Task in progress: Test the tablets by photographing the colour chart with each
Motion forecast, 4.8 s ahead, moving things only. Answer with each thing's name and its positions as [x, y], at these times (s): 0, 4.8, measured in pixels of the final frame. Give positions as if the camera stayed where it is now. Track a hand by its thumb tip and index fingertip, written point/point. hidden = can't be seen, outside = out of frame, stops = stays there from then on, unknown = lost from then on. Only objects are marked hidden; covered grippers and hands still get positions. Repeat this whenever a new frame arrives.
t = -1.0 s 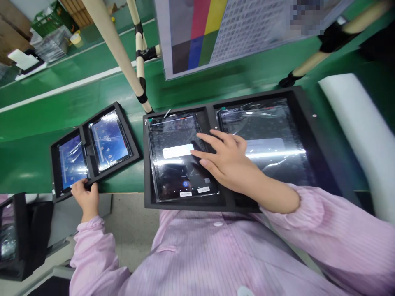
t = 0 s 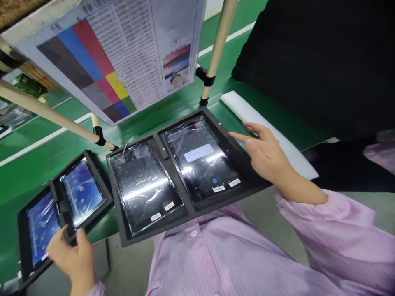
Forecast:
black foam tray with two tablet slots: [62, 210] [170, 169]
black tablet with protective film: [42, 225] [143, 177]
black tablet with protective film: [83, 192] [201, 155]
left hand: [109, 216]/[103, 197] [134, 220]/[133, 205]
right hand: [243, 140]/[229, 135] [212, 175]/[207, 171]

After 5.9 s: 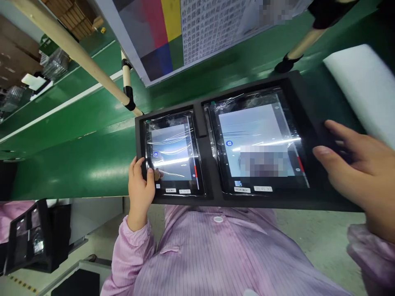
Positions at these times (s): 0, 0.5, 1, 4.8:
long white foam strip: [367, 90] [393, 69] outside hidden
left hand: [148, 169]/[144, 159] [148, 170]/[146, 160] [148, 170]/[146, 160] [186, 166]/[191, 151]

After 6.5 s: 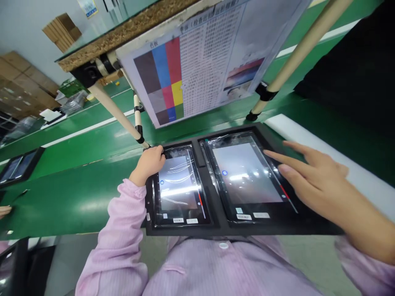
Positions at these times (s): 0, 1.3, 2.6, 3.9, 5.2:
black tablet with protective film: [178, 184] [187, 193] [220, 181] [222, 178] [224, 178]
left hand: [162, 153]/[163, 153] [184, 229]/[144, 206] [206, 210]/[160, 197] stops
right hand: [282, 167]/[264, 154] [236, 201]/[217, 201] [294, 197]/[238, 170] [298, 197]/[238, 169] [294, 193]/[238, 170]

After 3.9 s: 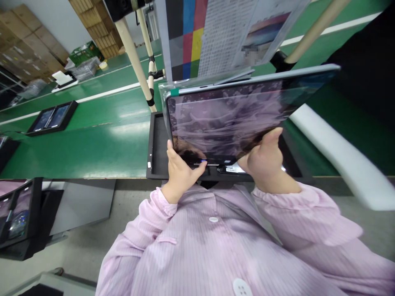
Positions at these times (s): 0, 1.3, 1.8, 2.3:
right hand: [286, 125]/[240, 117] [284, 124]/[241, 119] [284, 123]/[239, 117] [276, 123]/[238, 119]

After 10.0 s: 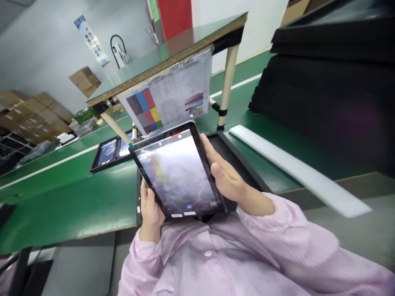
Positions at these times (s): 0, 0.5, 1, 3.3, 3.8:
black foam tray holding two tablets: [117, 150] [117, 150] [117, 150] [143, 139] [106, 164]
black tablet with protective film: [176, 174] [207, 170] [217, 173] stops
left hand: [148, 187]/[143, 175] [176, 173]/[173, 165] [177, 181]/[176, 168] [135, 154]/[133, 154] [98, 186]/[93, 189]
right hand: [209, 162]/[196, 137] [247, 127]/[224, 123] unknown

